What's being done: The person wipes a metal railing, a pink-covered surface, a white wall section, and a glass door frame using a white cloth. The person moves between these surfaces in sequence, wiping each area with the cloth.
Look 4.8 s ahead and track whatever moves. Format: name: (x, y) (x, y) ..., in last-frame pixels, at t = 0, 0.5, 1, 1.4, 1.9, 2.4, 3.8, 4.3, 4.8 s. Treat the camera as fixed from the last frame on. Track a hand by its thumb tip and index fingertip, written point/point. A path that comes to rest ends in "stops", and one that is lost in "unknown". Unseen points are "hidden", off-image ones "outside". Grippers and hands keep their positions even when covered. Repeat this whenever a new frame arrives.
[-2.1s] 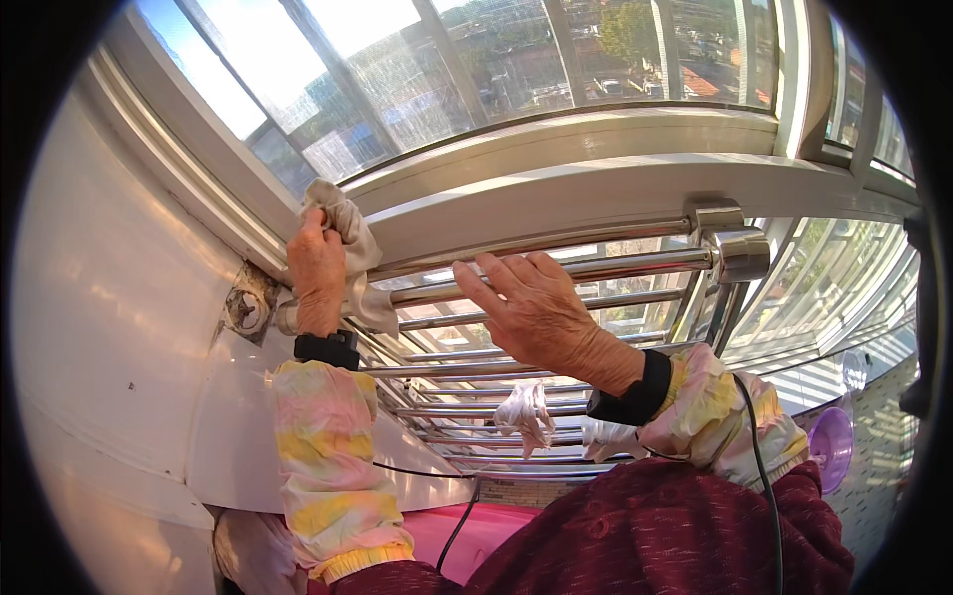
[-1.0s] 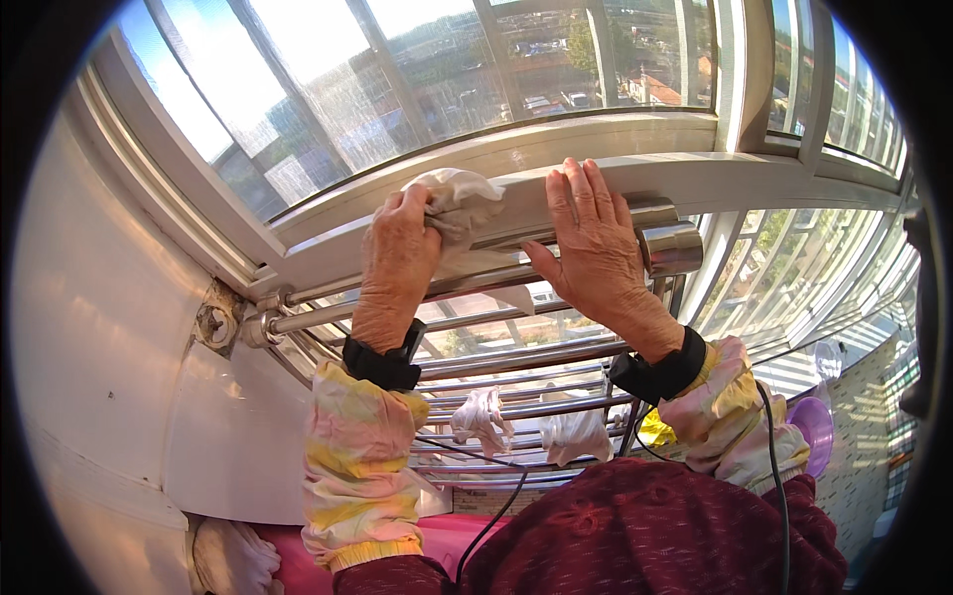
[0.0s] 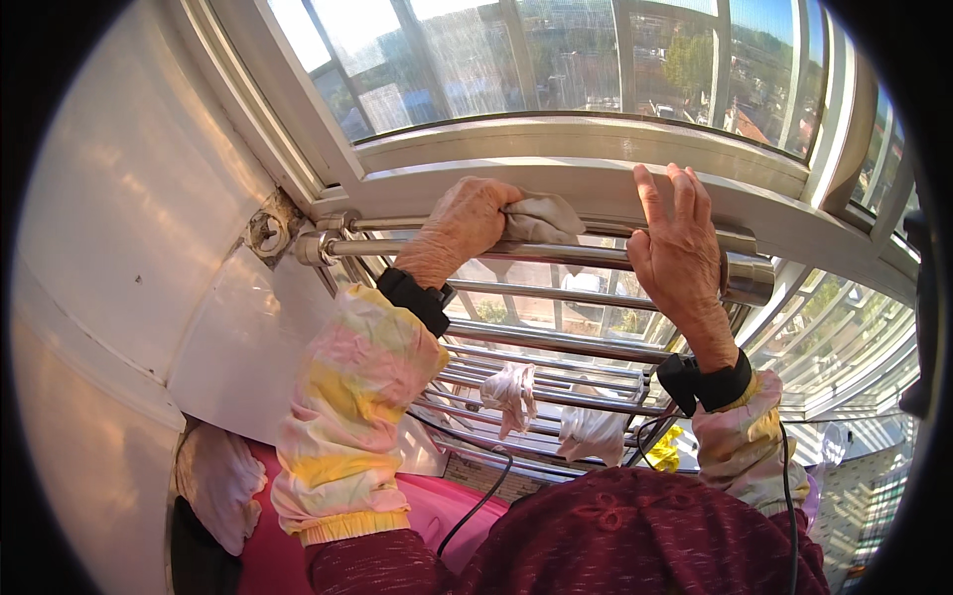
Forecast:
white cloth: (539, 222) (329, 202) (574, 218) (517, 227) (316, 182) (401, 216) (342, 159) (600, 210) (419, 212)
left hand: (499, 213)/(515, 201) (373, 207)/(369, 204) (556, 223)/(554, 195) (487, 224)/(504, 200) (296, 189)/(296, 171) (373, 220)/(380, 210) (338, 179)/(329, 184) (567, 223)/(572, 211) (393, 215)/(391, 206)

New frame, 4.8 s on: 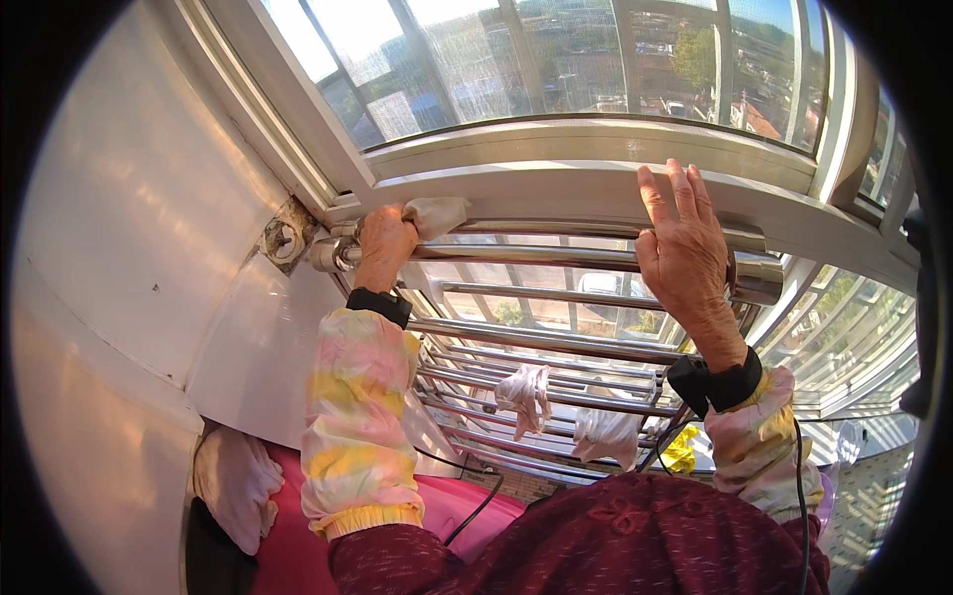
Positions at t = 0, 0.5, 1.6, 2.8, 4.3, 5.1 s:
white cloth: (432, 217) (577, 230) (620, 205) (693, 306) (585, 204) (327, 266)
left hand: (407, 221)/(404, 212) (558, 233)/(572, 219) (605, 201)/(605, 199) (510, 223)/(515, 202) (564, 226)/(547, 202) (297, 265)/(305, 269)
right hand: (655, 227)/(649, 169) (617, 234)/(620, 177) (589, 274)/(631, 181) (673, 241)/(674, 224) (586, 232)/(622, 185) (622, 226)/(634, 203)

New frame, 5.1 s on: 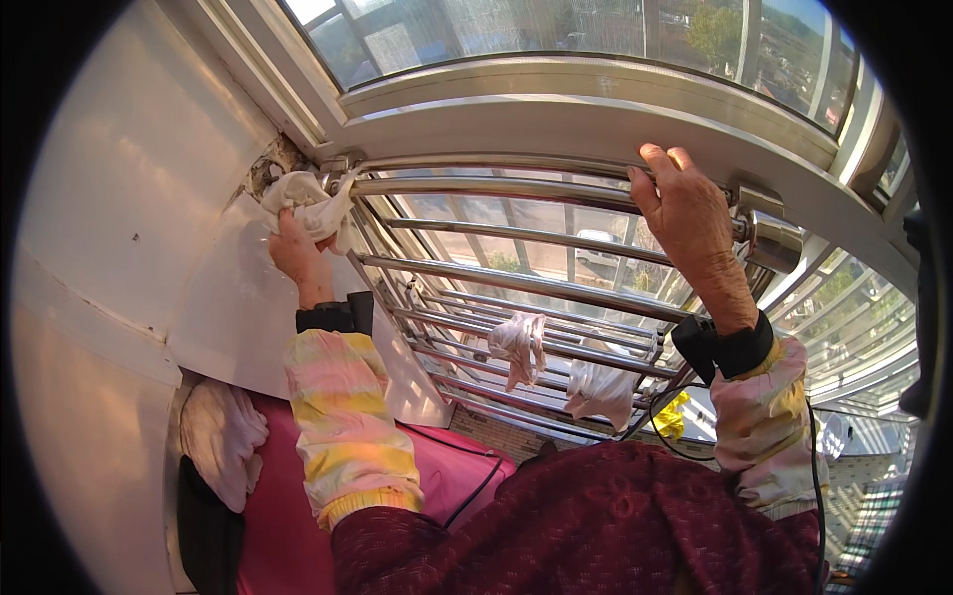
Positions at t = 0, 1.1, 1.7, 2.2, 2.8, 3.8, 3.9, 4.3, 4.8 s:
white cloth: (316, 204) (653, 247) (624, 244) (402, 219) (370, 173) (522, 137) (484, 131) (563, 234) (814, 286)
left hand: (283, 204)/(292, 209) (641, 207)/(650, 199) (594, 258)/(618, 239) (381, 218)/(385, 198) (330, 153)/(340, 124) (488, 165)/(525, 151) (459, 157)/(488, 138) (477, 158)/(464, 129) (825, 265)/(790, 233)
right hand: (634, 170)/(648, 149) (640, 167)/(654, 172) (644, 170)/(654, 167) (641, 172)/(654, 176) (639, 175)/(647, 132) (614, 193)/(651, 110) (608, 194)/(643, 112) (631, 348)/(677, 229) (803, 303)/(824, 266)

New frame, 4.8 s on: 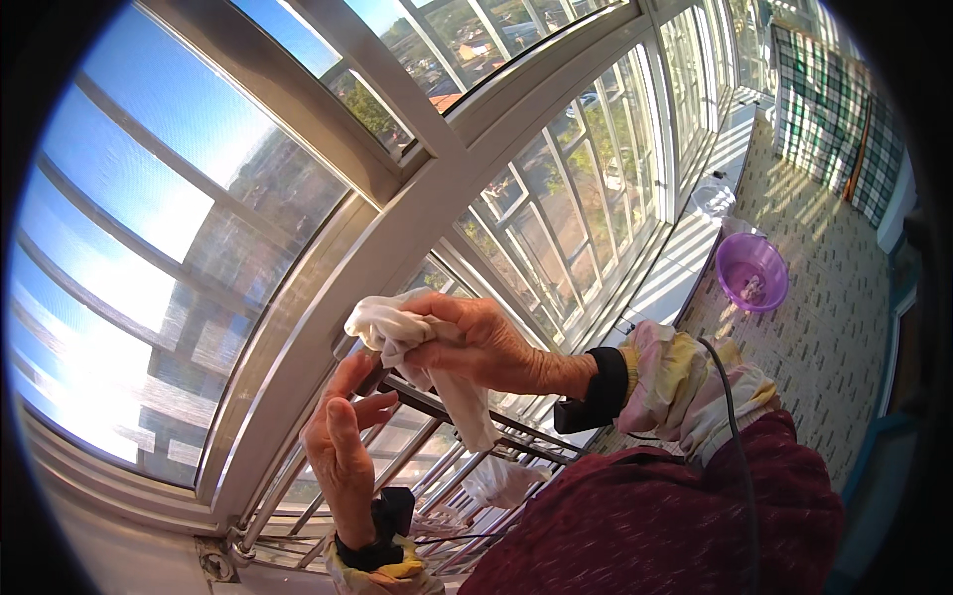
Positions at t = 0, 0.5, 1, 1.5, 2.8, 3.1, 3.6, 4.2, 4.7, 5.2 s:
white cloth: (410, 339) (365, 274) (434, 226) (358, 260) (227, 496) (232, 499) (291, 424) (255, 490) (262, 479) (244, 505)
left hand: (326, 399)/(351, 357) (323, 366)/(302, 353) (324, 367)/(304, 347) (336, 355)/(317, 330) (226, 494)/(209, 498) (235, 494)/(227, 504) (292, 431)/(274, 419) (250, 492)/(245, 488) (263, 491)/(245, 480) (243, 513)/(230, 505)
right hand: (416, 360)/(399, 318) (384, 291)/(371, 272) (433, 247)/(432, 229) (373, 281)/(361, 252) (302, 414)/(269, 369) (313, 403)/(276, 360) (321, 383)/(271, 363) (315, 390)/(271, 366) (314, 392)/(272, 365) (311, 396)/(272, 368)

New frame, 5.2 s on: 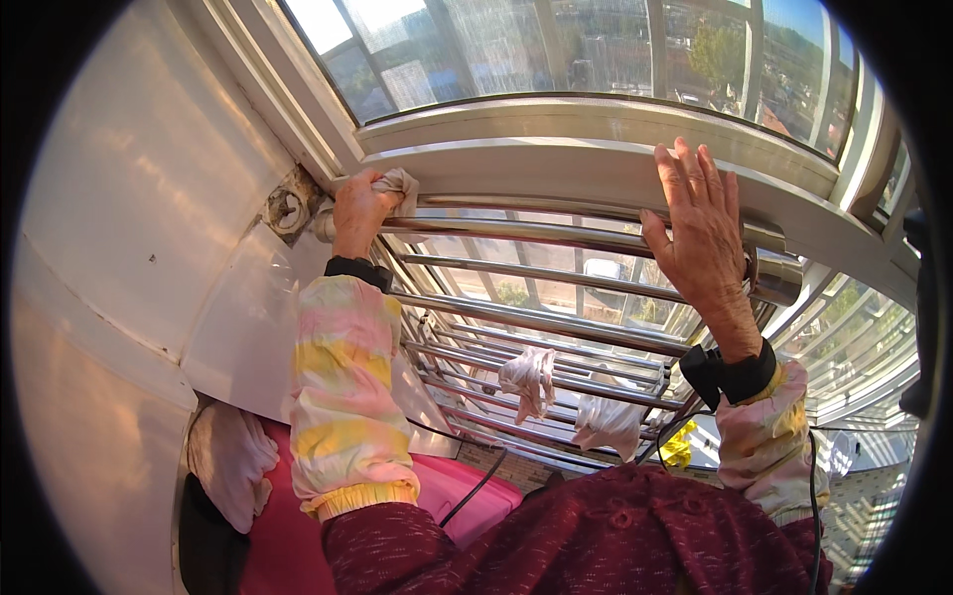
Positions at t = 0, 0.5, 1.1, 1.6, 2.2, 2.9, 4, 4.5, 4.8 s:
white cloth: (396, 189) (409, 191) (354, 170) (604, 190) (294, 167) (461, 170) (386, 159) (563, 138) (594, 162)
sliding window screen with white frame: (581, 52) (581, 52) (581, 52) (581, 52) (581, 52) (581, 52) outside (753, 43) (792, 47)
left hand: (386, 194)/(380, 175) (416, 194)/(399, 173) (359, 166)/(346, 167) (588, 194)/(580, 168) (299, 169)/(284, 166) (425, 165)/(427, 153) (370, 150)/(378, 138) (549, 141)/(554, 123) (560, 154)/(568, 123)
right hand: (658, 209)/(666, 149) (654, 209)/(665, 151) (654, 209)/(679, 147) (677, 210)/(689, 146) unknown

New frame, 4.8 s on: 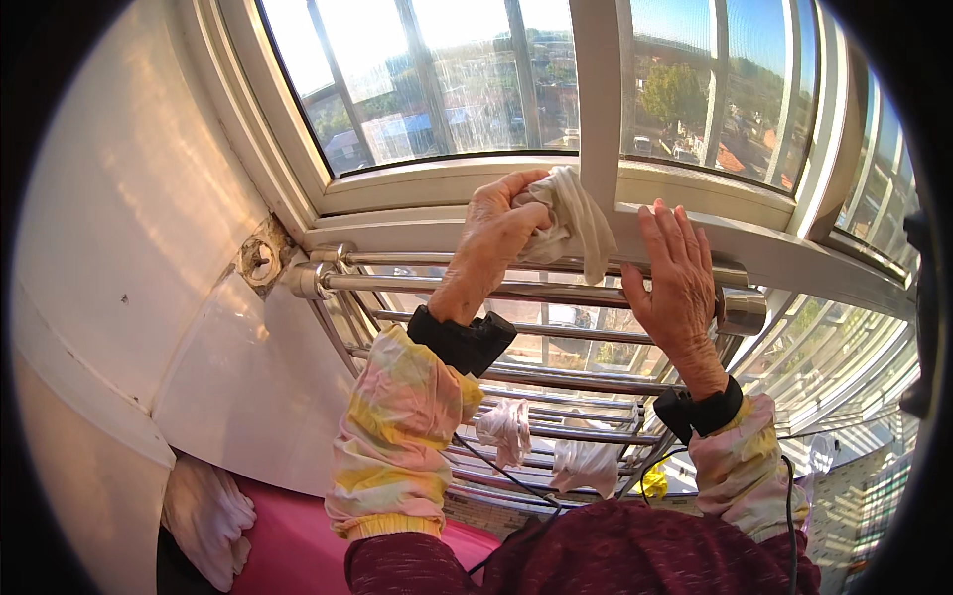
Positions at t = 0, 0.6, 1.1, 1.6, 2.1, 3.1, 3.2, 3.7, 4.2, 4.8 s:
white cloth: (567, 219) (441, 214) (472, 216) (397, 171) (548, 159) (477, 176) (490, 178) (344, 180) (466, 177) (458, 227)
sliding window screen with white frame: (759, 97) (754, 116) stops
left hand: (535, 213)/(542, 181) (446, 219)/(443, 211) (437, 233)/(448, 213) (413, 175)/(407, 165) (540, 191)/(569, 171) (467, 220)/(475, 176) (473, 224)/(490, 175) (347, 180)/(337, 175) (455, 197)/(462, 168) (443, 243)/(455, 230)
right hand: (635, 266)/(647, 209) (634, 269)/(644, 212) (633, 272)/(645, 213) (631, 272)/(643, 214) (635, 272)/(648, 214) (562, 273)/(549, 224) (531, 265)/(534, 208) (487, 265)/(518, 197) (493, 260)/(515, 182) (487, 262)/(505, 202)

